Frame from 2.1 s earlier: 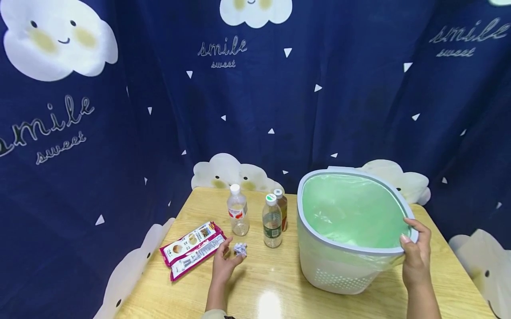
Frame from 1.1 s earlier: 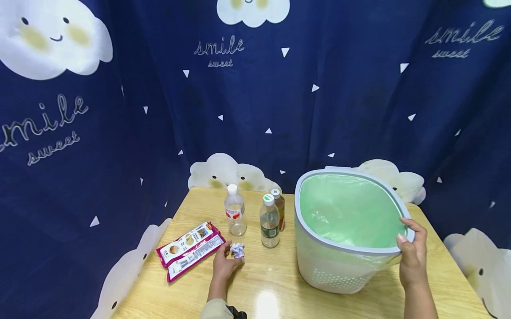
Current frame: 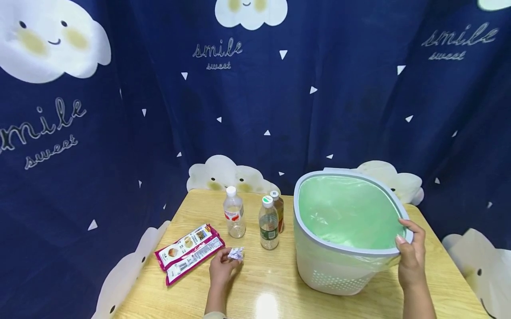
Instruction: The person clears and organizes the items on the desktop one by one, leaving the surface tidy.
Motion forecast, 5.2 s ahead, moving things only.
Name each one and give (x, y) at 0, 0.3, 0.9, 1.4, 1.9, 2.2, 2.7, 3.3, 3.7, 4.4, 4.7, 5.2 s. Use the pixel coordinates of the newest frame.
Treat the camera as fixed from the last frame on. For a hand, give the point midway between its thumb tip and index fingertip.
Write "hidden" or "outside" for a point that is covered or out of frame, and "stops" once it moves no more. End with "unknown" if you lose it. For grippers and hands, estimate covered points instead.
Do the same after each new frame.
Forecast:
crumpled white paper ball: (236, 254) (236, 255) (237, 249) (235, 241) (238, 236) (238, 234) (238, 230) (247, 221) (251, 209) (260, 189) (271, 180) (285, 178)
left hand: (239, 256) (238, 256) (238, 249) (238, 242) (239, 237) (239, 235) (241, 230) (251, 221) (253, 209) (263, 188) (273, 180) (287, 178)

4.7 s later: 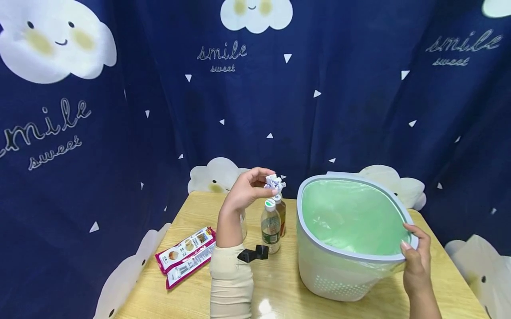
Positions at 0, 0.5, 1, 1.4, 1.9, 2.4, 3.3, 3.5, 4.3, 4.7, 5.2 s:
crumpled white paper ball: (275, 183) (289, 181) (301, 181) (311, 179) (323, 178) (339, 181) (350, 187) (348, 190) hidden hidden hidden
left hand: (277, 184) (291, 181) (304, 182) (315, 179) (326, 178) (341, 181) (350, 187) (350, 189) (346, 185) (335, 193) (323, 204)

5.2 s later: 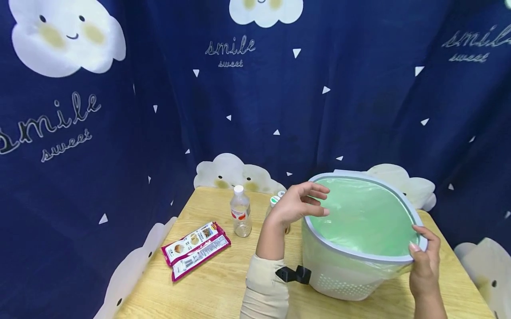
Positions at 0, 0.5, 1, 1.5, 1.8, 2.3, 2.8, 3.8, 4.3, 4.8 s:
clear plastic bottle with green label: (272, 209) (272, 209) (272, 209) (272, 209) (272, 209) (272, 209) (272, 209) (277, 223) (276, 232) (272, 230)
left hand: (330, 202) (316, 211) (307, 218) (298, 224) (288, 222) (279, 215) (276, 212) (278, 214) (279, 219) (277, 219)

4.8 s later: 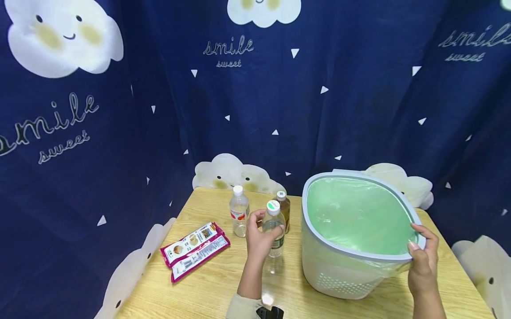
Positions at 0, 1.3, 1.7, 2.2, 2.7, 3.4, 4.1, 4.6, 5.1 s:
clear plastic bottle with green label: (274, 230) (273, 208) (276, 198) (285, 187) (288, 174) (300, 161) (316, 165) (331, 177) (338, 185)
left hand: (277, 219) (275, 198) (274, 188) (284, 176) (286, 160) (295, 142) (315, 142) (334, 156) (341, 164)

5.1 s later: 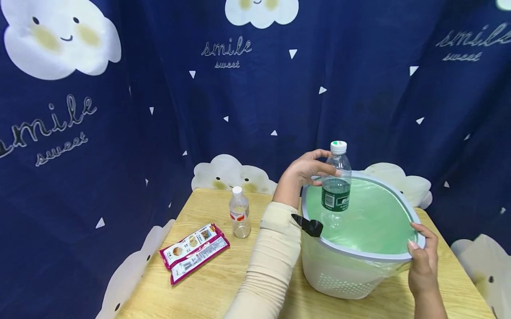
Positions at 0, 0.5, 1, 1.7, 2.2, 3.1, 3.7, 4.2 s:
clear plastic bottle with green label: (336, 185) (344, 195) (352, 201) (352, 231) stops
left hand: (340, 165) (348, 174) (356, 179) (354, 174) (326, 185) (288, 200) (258, 205) (242, 205)

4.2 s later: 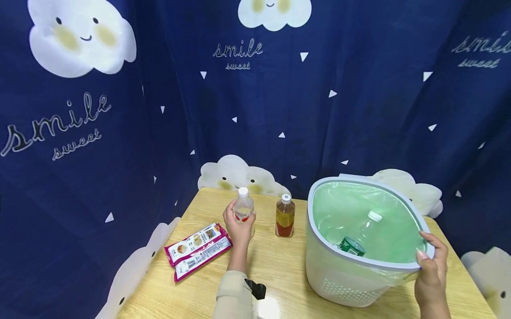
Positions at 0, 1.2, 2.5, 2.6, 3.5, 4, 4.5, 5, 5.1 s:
clear plastic bottle with red and white label: (244, 213) (247, 212) (243, 210) (244, 211) (259, 213) (265, 211) (273, 202) (282, 196) (283, 194)
left hand: (248, 206) (248, 199) (241, 199) (242, 199) (257, 199) (264, 193) (275, 185) (283, 177) (284, 175)

